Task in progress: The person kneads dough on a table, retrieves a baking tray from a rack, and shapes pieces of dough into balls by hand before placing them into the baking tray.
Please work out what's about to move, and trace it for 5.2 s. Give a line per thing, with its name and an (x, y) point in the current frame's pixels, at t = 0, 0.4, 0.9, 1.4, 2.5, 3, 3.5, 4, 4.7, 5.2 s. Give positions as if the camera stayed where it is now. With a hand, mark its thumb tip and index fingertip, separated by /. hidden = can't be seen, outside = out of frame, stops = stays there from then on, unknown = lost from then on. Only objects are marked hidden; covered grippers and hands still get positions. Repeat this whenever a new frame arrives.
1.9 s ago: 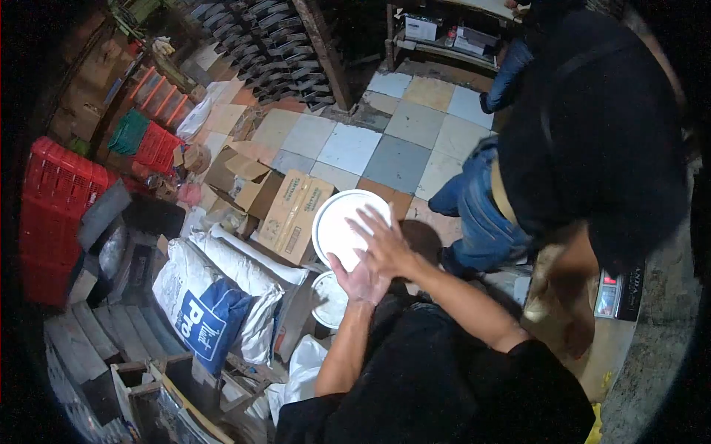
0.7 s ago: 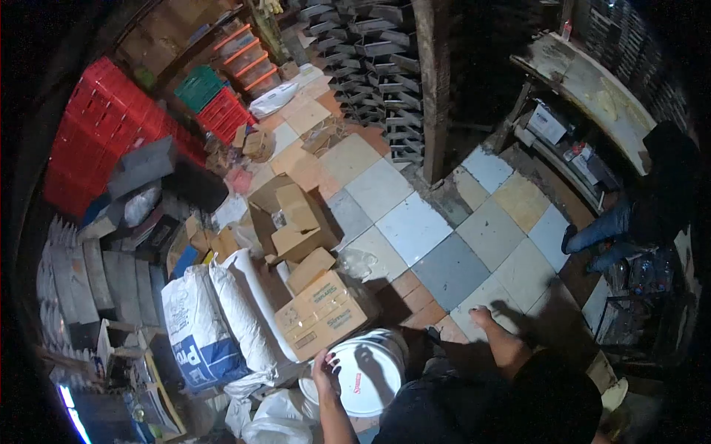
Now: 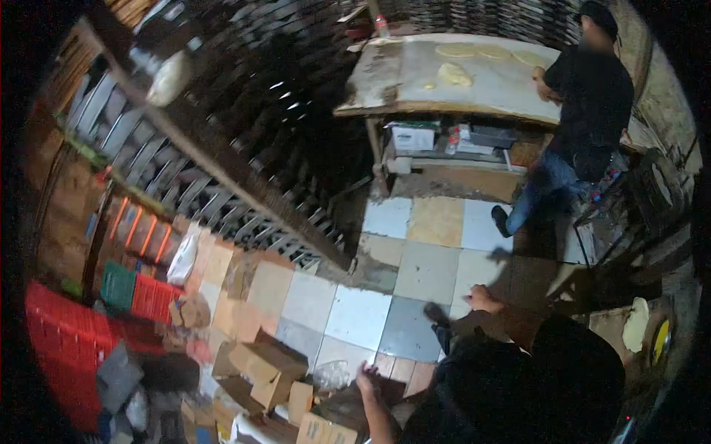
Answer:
large pale dough piece: (453, 75) (453, 75) (453, 75) (454, 76) (445, 72) (465, 67) (451, 84) (450, 72) (459, 76) (447, 68)
left hand: (359, 365)/(365, 363) (399, 319)/(402, 325) (389, 115)/(388, 118) (432, 87)/(424, 84) (387, 75)/(384, 74) (477, 78)/(484, 66) (455, 82)/(453, 80) (451, 75)/(451, 74) (468, 74)/(465, 71) (444, 66)/(443, 68)
right hand: (467, 300)/(473, 300) (481, 198)/(479, 195) (470, 112)/(469, 112) (462, 84)/(471, 83) (429, 85)/(431, 85) (487, 81)/(491, 86) (454, 91)/(460, 89) (449, 86)/(451, 83) (461, 76)/(467, 79) (444, 64)/(448, 64)

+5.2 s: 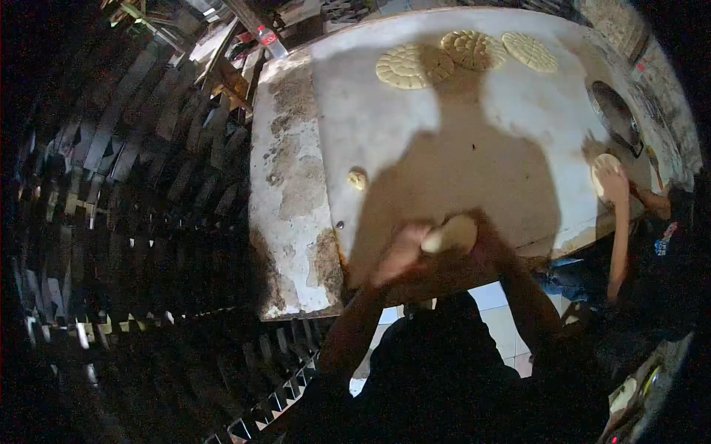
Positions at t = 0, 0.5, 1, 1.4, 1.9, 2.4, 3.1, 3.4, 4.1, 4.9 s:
large pale dough piece: (447, 236) (459, 219) (464, 179) (428, 265) (463, 241) (453, 192) (458, 198) (429, 249) (421, 257) (602, 176)
left hand: (442, 250)/(434, 230) (463, 216)/(448, 205) (489, 179)/(477, 158) (453, 270)/(444, 245) (487, 256)/(483, 251) (466, 202)/(443, 164) (472, 197)/(462, 170) (437, 262)/(433, 227) (415, 268)/(382, 242) (578, 191)/(571, 167)
right hand: (445, 254)/(447, 224) (478, 239)/(474, 216) (478, 179)/(492, 162) (448, 251)/(452, 243) (462, 289)/(464, 263) (459, 179)/(455, 175) (465, 185)/(473, 178) (430, 222)/(442, 206) (439, 245)/(442, 231) (619, 180)/(628, 190)

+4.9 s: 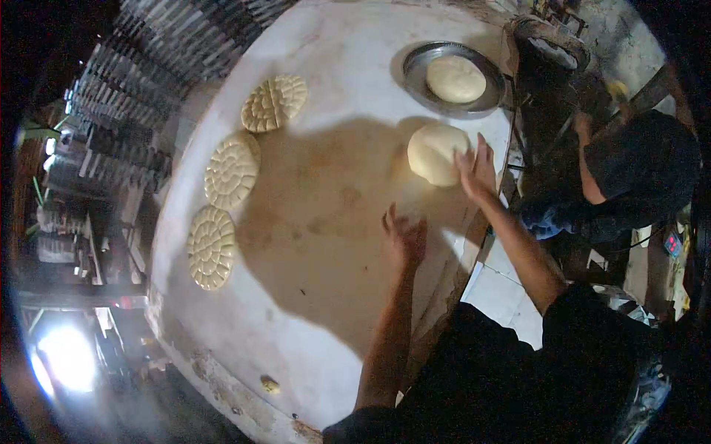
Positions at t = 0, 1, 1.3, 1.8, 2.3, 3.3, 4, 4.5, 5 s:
large pale dough piece: (642, 226) (642, 226) (645, 224) (655, 237) (612, 322) (330, 363) (360, 421) (338, 374) (333, 352)
left hand: (424, 220)/(395, 205) (404, 363)/(393, 365) (511, 342)/(504, 339) (495, 366)/(488, 364) (453, 405)/(445, 405) (337, 368)/(307, 343) outside/(345, 441) (321, 389)/(302, 379) (345, 372)/(323, 350)
right hand: (457, 152)/(478, 136) (629, 274)/(627, 270) (655, 251)/(651, 246) (666, 247)/(661, 236) unknown

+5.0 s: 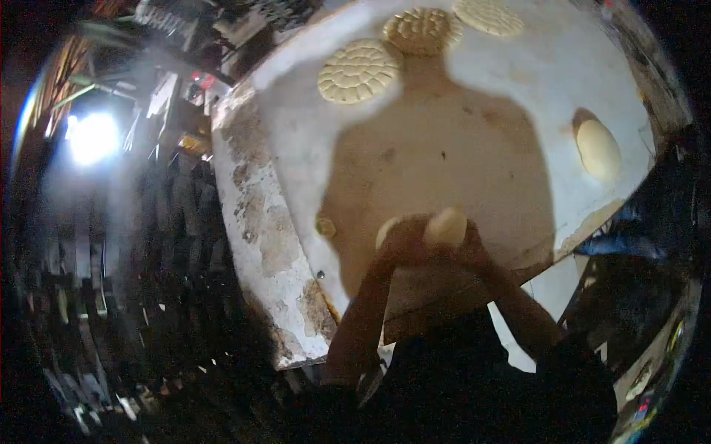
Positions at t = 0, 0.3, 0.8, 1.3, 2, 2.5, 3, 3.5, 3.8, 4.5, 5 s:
large pale dough piece: (424, 231) (413, 292) (431, 272) (425, 207) (437, 260) (436, 226) (431, 239) (426, 242) (408, 268) (401, 285) (529, 190)
left hand: (447, 250)/(433, 216) (427, 335)/(415, 298) (429, 298)/(415, 269) (449, 203)/(439, 174) (432, 337)/(421, 295) (423, 198)/(410, 178) (428, 242)/(405, 206) (429, 253)/(416, 222) (405, 296)/(388, 261) (380, 309)/(355, 289) (551, 178)/(528, 154)
right hand: (436, 249)/(438, 228) (419, 320)/(419, 290) (437, 305)/(436, 277) (449, 222)/(455, 209) (440, 315)/(438, 268) (433, 171)/(450, 158) (428, 190)/(420, 184) (438, 226)/(438, 217) (398, 253)/(399, 231) (430, 265)/(439, 261) (571, 185)/(553, 183)

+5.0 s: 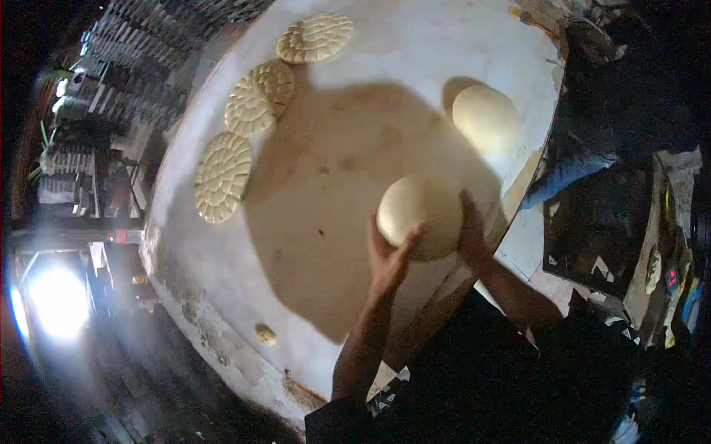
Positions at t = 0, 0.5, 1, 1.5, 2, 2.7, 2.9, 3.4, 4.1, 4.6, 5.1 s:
large pale dough piece: (420, 216) (442, 191) (444, 185) stops
large pale dough piece: (653, 270) (653, 270) (653, 270) (654, 268) (675, 289) (409, 416) (376, 394) (303, 337) (363, 401) (366, 362) (317, 314)
left hand: (417, 227)/(388, 204) (406, 245)/(385, 234) (375, 309)/(362, 306) (550, 307)/(546, 299) (503, 326)/(502, 326) (449, 399)/(444, 398) (424, 418)/(420, 418) (353, 317)/(314, 301) (384, 397)/(371, 387) (368, 371)/(358, 358) (351, 308)/(318, 276)
right hand: (460, 194)/(442, 197) (448, 219)/(457, 179) (558, 287)/(560, 270) (656, 274)/(652, 268) (677, 292)/(675, 283) (482, 387)/(468, 382) (401, 382)/(389, 381) (331, 270)/(316, 272) (385, 391)/(372, 376) (403, 377)/(392, 364) (344, 322)/(341, 305)

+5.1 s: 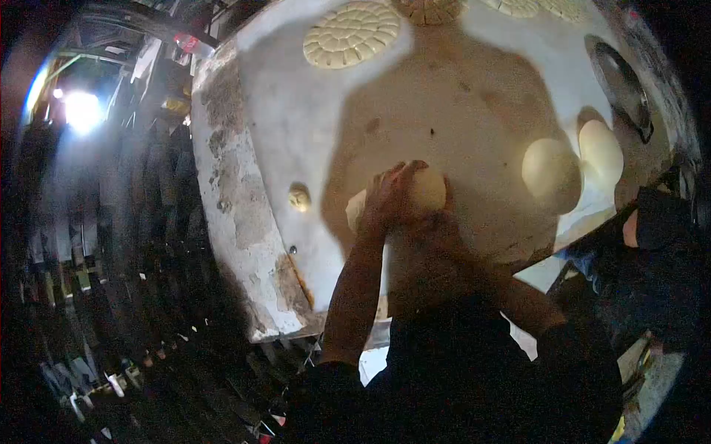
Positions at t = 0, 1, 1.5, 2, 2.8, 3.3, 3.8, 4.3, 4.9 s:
large pale dough piece: (402, 199) (405, 249) (407, 191) (401, 286) (403, 182) (393, 299) (431, 266) (417, 198) (421, 191)
left hand: (439, 213)/(422, 164) (404, 243)/(388, 228) (436, 210)/(414, 169) (398, 310)/(390, 290) (424, 171)/(406, 138) (402, 309)/(402, 283) (435, 317)/(429, 294) (418, 224)/(396, 181) (436, 199)/(433, 156)
right hand: (415, 225)/(416, 208) (419, 251)/(426, 219) (416, 218)/(413, 198) (394, 309)/(396, 278) (444, 194)/(448, 178) (401, 343)/(390, 307) (437, 315)/(431, 279) (403, 184)/(406, 176) (434, 179)/(441, 162)

